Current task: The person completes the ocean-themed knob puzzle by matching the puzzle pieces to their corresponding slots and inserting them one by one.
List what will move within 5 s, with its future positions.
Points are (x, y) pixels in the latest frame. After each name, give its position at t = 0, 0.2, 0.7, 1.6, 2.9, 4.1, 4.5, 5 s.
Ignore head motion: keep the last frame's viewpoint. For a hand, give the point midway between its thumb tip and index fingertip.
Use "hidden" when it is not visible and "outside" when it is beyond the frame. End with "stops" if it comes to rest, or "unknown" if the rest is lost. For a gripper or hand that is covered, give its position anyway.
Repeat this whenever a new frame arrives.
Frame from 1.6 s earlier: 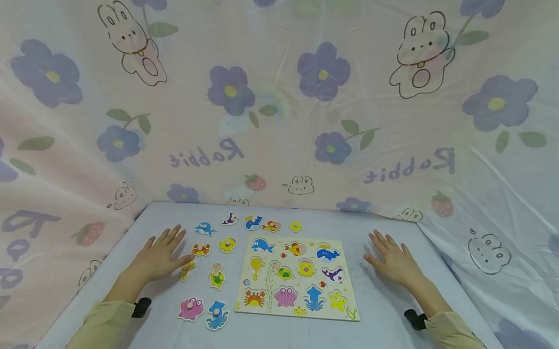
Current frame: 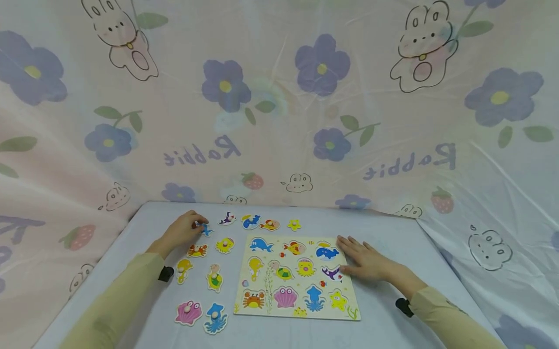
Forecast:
light blue dolphin puzzle piece: (203, 229) (202, 229) (203, 229) (224, 226) (263, 246) stops
left hand: (206, 228) (205, 229) (205, 229) (223, 227) (264, 247) (265, 245) (249, 233) (205, 242)

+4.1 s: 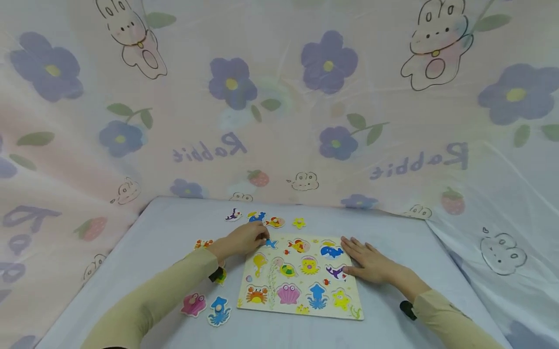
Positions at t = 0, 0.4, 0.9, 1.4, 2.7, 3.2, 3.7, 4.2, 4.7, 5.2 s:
red and yellow fish puzzle piece: (274, 223) (274, 223) (274, 223) (274, 223) (274, 223) (274, 223) (276, 223) (277, 223) (283, 224) (298, 242)
left hand: (269, 243) (253, 230) (210, 238) (195, 257) (223, 243) (267, 223) (279, 223) (279, 223) (286, 224) (301, 239)

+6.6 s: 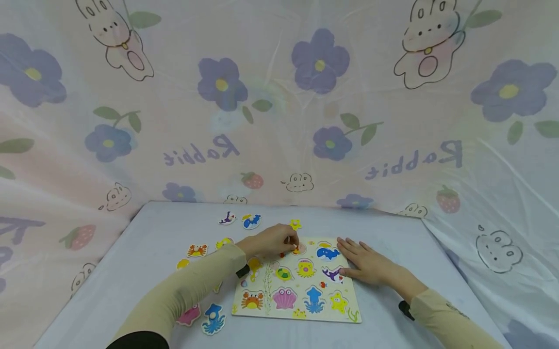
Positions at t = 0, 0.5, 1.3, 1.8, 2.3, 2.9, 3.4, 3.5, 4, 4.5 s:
dark blue whale puzzle piece: (252, 221) (252, 221) (252, 221) (253, 221) (252, 220) (255, 220) (275, 225) (282, 227) (310, 237) (326, 248)
left hand: (300, 251) (294, 236) (254, 220) (255, 221) (255, 222) (258, 220) (277, 225) (283, 227) (312, 238) (329, 246)

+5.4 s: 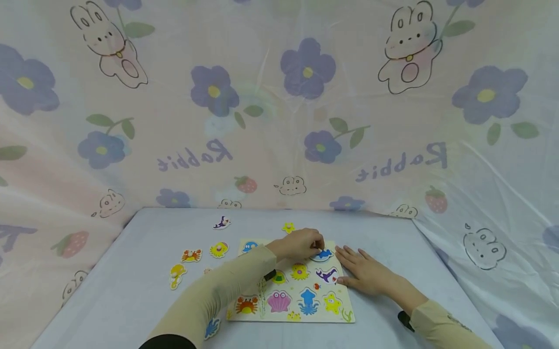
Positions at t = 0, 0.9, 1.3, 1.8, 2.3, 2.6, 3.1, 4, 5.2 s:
yellow seahorse puzzle piece: (177, 275) (177, 275) (177, 275) (177, 275) (177, 275) (177, 275) (177, 275) (176, 275) (186, 269)
left hand: (325, 254) (326, 255) (326, 256) (323, 250) (288, 230) (262, 226) (226, 235) (183, 270) (186, 271)

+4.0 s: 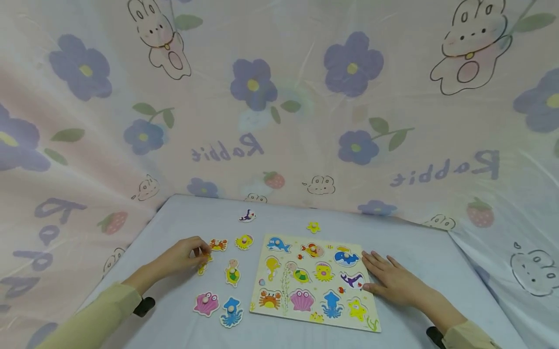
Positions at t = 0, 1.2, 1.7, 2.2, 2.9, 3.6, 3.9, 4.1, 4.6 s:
yellow seahorse puzzle piece: (204, 263) (214, 258) (242, 254) (267, 265) (272, 269) stops
left hand: (210, 259) (214, 260) (244, 256) (268, 264) (276, 273) (275, 273) (273, 267) (266, 257) (239, 266)

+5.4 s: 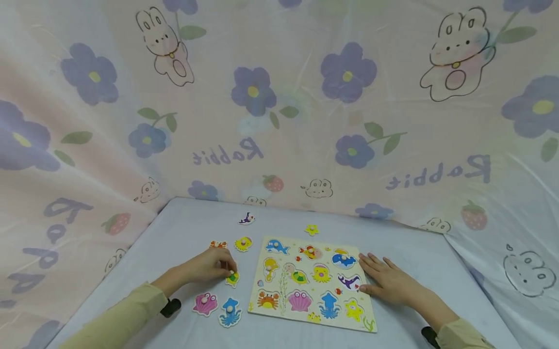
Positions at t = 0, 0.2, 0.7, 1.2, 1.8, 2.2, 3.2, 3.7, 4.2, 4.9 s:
green and yellow turtle puzzle piece: (232, 275) (233, 275) (251, 267) (278, 269) (300, 276) stops
left hand: (235, 276) (236, 274) (251, 268) (278, 270) (300, 278) (303, 278) (299, 268) (265, 243) (240, 238) (245, 245)

